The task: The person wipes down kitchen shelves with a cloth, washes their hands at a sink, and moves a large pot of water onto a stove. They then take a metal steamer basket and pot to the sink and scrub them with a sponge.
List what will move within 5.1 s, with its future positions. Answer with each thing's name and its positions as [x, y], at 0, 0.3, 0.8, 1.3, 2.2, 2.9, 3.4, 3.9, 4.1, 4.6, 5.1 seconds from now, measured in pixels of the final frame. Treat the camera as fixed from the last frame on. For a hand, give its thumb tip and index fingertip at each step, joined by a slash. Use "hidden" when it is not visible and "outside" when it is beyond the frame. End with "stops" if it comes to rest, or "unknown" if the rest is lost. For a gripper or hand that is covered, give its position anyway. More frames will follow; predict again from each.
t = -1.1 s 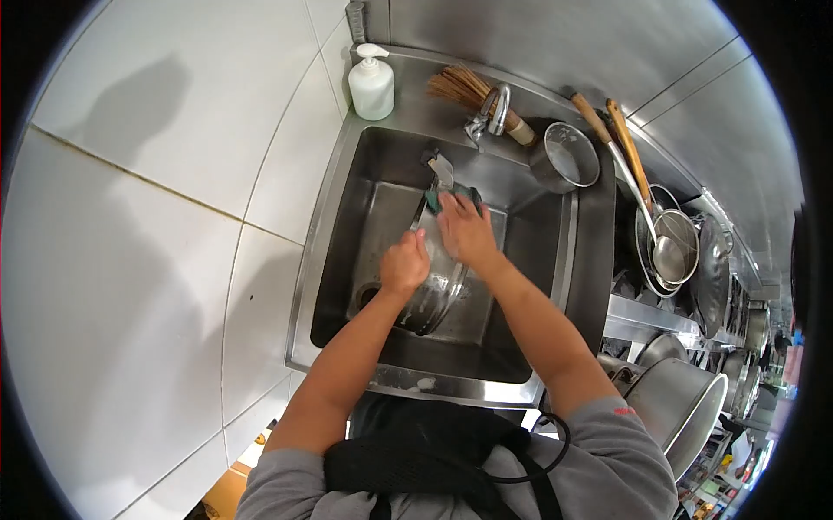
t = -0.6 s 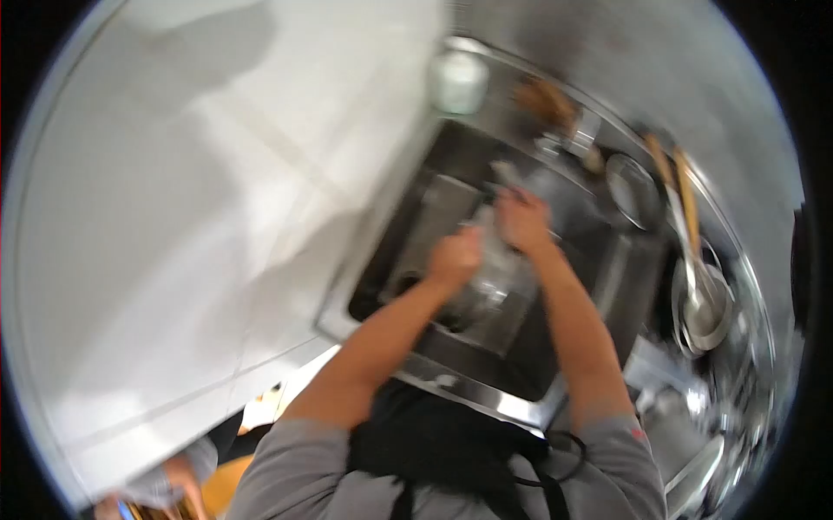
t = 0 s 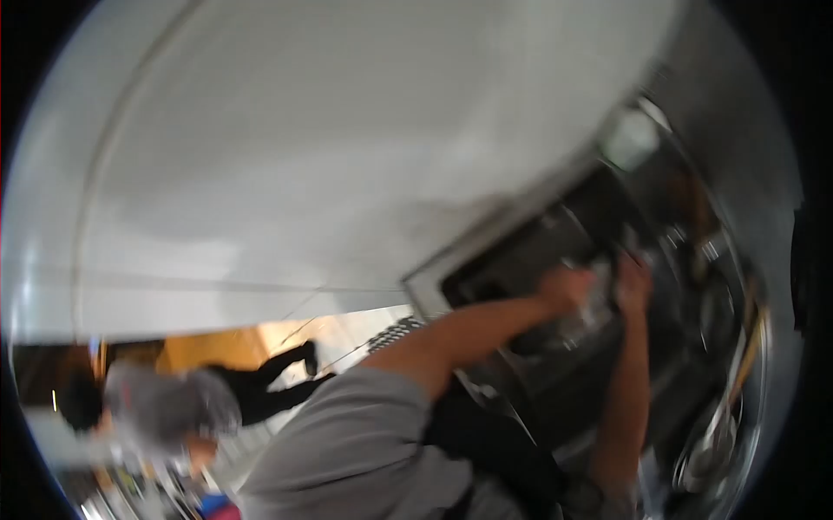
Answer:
green scouring sponge: [621, 263] [618, 261] [649, 282] [628, 241] [626, 238] [614, 289] [608, 283] [601, 285] [596, 297] [587, 289] [593, 281]
right hand: [623, 262]/[623, 251] [624, 264]/[625, 252] [654, 279]/[655, 279] [626, 233]/[640, 236] [627, 227]/[638, 236] [600, 307]/[617, 285] [592, 289]/[626, 274] [593, 297]/[612, 278] [569, 315]/[588, 293] [579, 299]/[596, 279] [574, 303]/[590, 277]

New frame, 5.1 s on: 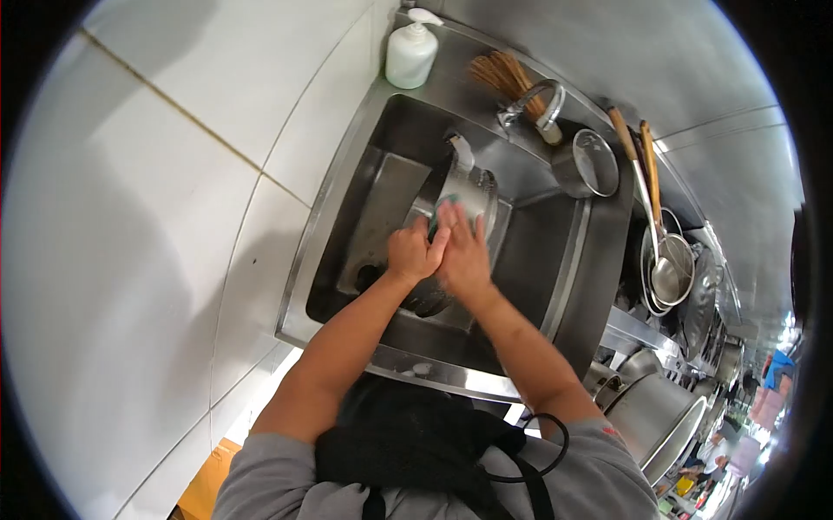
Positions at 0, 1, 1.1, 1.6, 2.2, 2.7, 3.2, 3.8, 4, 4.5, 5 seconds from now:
stainless steel pot: [446, 242] [424, 264] [432, 249] [458, 275] [461, 271] [480, 254] [487, 246] [492, 255] [496, 256] [499, 261] [502, 262]
green scouring sponge: [445, 213] [448, 174] [448, 171] [496, 216] [512, 247] [478, 233] [488, 225] [522, 224] [530, 215] [527, 218] [521, 208]
left hand: [446, 225]/[429, 229] [402, 297]/[408, 279] [402, 297]/[409, 283] [424, 269]/[418, 279] [430, 268]/[413, 271] [450, 237]/[442, 253] [467, 234]/[458, 251] [478, 233]/[469, 249] [482, 235]/[471, 243] stops
right hand: [440, 246]/[439, 213] [429, 227]/[432, 195] [448, 193]/[459, 168] [496, 224]/[511, 212] [504, 260]/[523, 240] [470, 252]/[491, 222] [476, 249]/[497, 217] [499, 240]/[530, 216] [512, 224]/[536, 211] [528, 217]/[534, 215] [522, 209]/[528, 204]

